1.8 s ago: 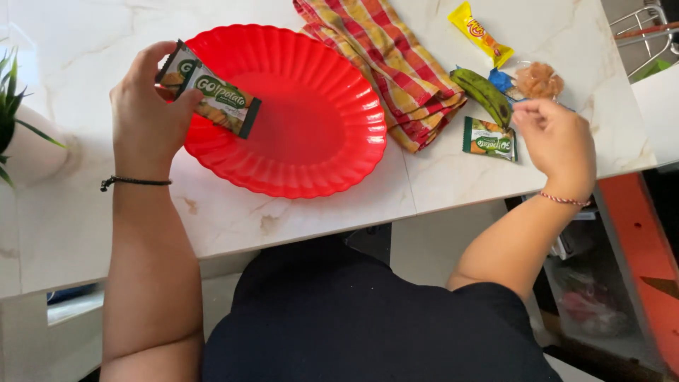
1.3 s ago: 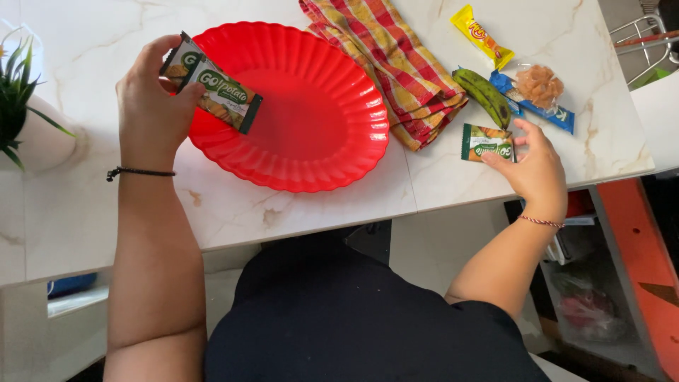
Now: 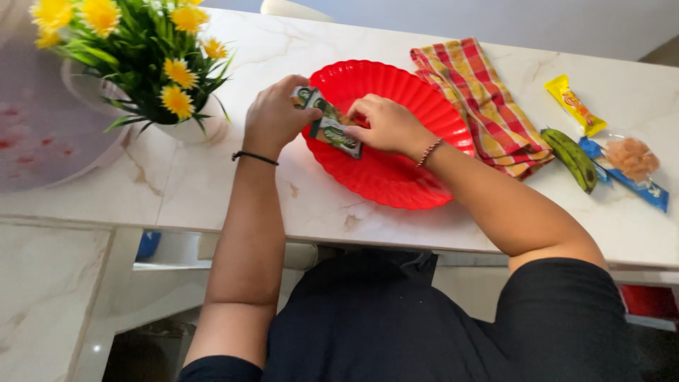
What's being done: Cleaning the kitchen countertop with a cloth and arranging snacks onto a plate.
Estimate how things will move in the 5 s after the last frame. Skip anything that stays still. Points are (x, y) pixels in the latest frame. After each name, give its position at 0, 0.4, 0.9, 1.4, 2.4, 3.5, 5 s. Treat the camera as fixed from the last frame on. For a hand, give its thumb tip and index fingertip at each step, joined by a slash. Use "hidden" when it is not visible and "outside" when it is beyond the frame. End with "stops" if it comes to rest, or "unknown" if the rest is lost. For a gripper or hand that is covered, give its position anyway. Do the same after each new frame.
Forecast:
yellow snack bar: (575, 105) (575, 105) (565, 93) (584, 76) (394, 157) stops
flower cookie in clear wrapper: (631, 158) (631, 158) (631, 158) (631, 158) (631, 158) (646, 112) (360, 83)
left hand: (319, 115)/(307, 83) (321, 126)/(306, 89) (321, 125)/(309, 91) (318, 127)/(305, 91) (312, 131)/(302, 91) stops
right hand: (347, 131)/(353, 119) (368, 120)/(372, 102) (571, 96)/(584, 88) (581, 95)/(591, 85) (430, 143)/(428, 117) (631, 113)/(651, 90) (582, 147)/(593, 137)

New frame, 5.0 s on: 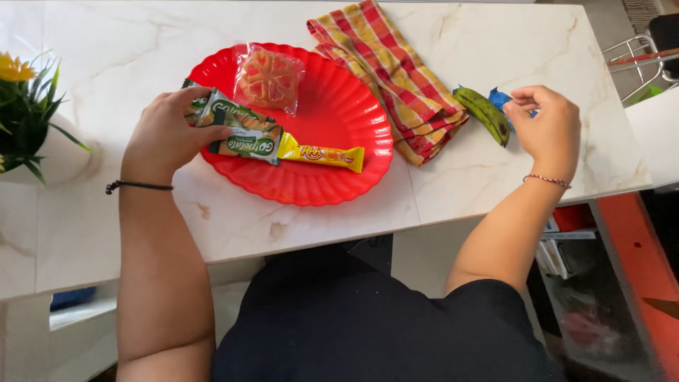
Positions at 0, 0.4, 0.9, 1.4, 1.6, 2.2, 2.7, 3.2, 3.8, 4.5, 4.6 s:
small green banana: (485, 114) (483, 107) (488, 100) (397, 53) (343, 61) (335, 124) stops
blue Kalpa wafer pack: (507, 104) (507, 104) (507, 104) (507, 104) (507, 104) (507, 104) (526, 109) (526, 108) (367, 73) (352, 97) (352, 97)
right hand: (504, 106)/(512, 94) (481, 122)/(495, 105) (492, 114)/(503, 112) (392, 65)/(389, 45) (337, 75)/(339, 53) (359, 95)/(360, 70) (509, 104)/(513, 83) (520, 98)/(532, 82) (354, 74)/(348, 58) (484, 78)/(492, 73) (481, 83)/(489, 78)

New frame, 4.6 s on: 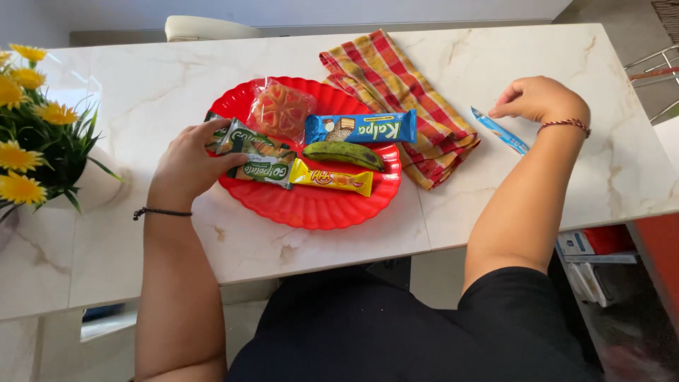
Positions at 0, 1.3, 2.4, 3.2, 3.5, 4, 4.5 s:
red and yellow checked cloth: (403, 101) (403, 101) (434, 89) (510, 83) (557, 76) (557, 63) (503, 131)
left hand: (244, 160)/(226, 123) (247, 161)/(226, 125) (220, 124)/(179, 96) (187, 113)/(147, 90) (152, 179)/(153, 174) (437, 244)/(428, 219) (430, 232)/(421, 218)
right hand: (491, 112)/(499, 106) (389, 89)/(378, 73) (413, 87)/(435, 54) (485, 76)/(503, 50) (529, 64)/(549, 43) (535, 45)/(543, 26) (465, 114)/(457, 82)

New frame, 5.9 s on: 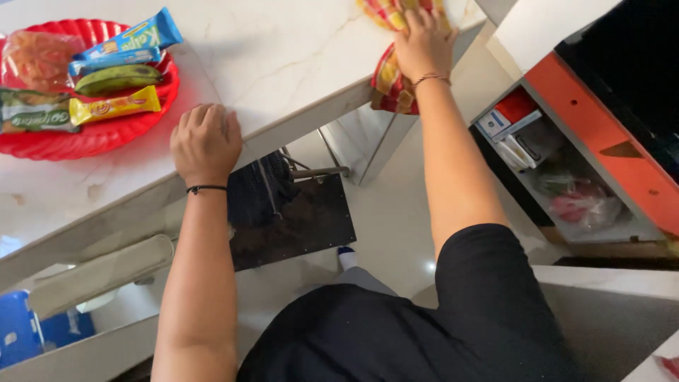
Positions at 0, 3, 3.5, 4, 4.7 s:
red and yellow checked cloth: (405, 45) (370, 9) outside (347, 1) (387, 32)
right hand: (396, 34)/(403, 9) (363, 4)/outside (345, 3)/outside outside (393, 58)/(370, 60)

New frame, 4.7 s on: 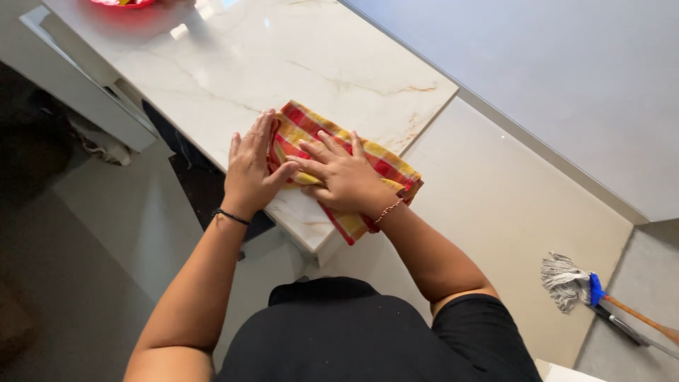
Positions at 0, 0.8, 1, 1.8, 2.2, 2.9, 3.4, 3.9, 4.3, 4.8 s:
red and yellow checked cloth: (342, 164) (374, 132) (398, 104) (411, 83) (417, 81) (426, 53) (355, 8) outside outside outside
left hand: (300, 164)/(272, 112) (313, 168)/(289, 117) (330, 186)/(307, 143) (362, 164)/(320, 139) (355, 152)/(312, 140) (452, 52)/(400, 59) (441, 42)/(395, 50) (435, 29)/(386, 48) (406, 38)/(376, 62) (390, 48)/(375, 72)
right hand: (313, 182)/(293, 153) (359, 151)/(346, 122) (387, 121)/(372, 93) (405, 101)/(378, 83) (423, 102)/(394, 93) (440, 67)/(424, 73) (363, 20)/(338, 16) outside outside outside

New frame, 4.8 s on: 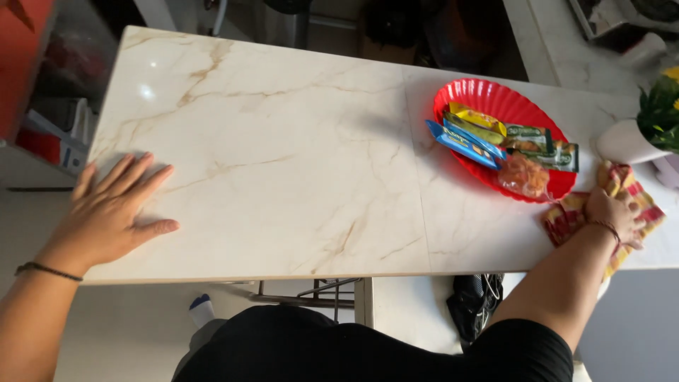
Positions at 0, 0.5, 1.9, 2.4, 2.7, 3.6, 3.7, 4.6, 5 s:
red and yellow checked cloth: (607, 212) (592, 222) (313, 169) (219, 226) (359, 249) (611, 232) (611, 230) (577, 249) (517, 253)
left hand: (177, 226)/(166, 171) (181, 216)/(172, 164) (146, 211)/(116, 143) (142, 204)/(108, 137) (131, 209)/(113, 144) (133, 206)/(119, 170) stops
right hand: (598, 187)/(625, 190) (589, 207)/(609, 202) (281, 142)/(305, 120) (180, 232)/(178, 192) (345, 271)/(345, 239) (593, 206)/(616, 199) (593, 203)/(615, 196) (590, 231)/(594, 232) (548, 249)/(542, 245)

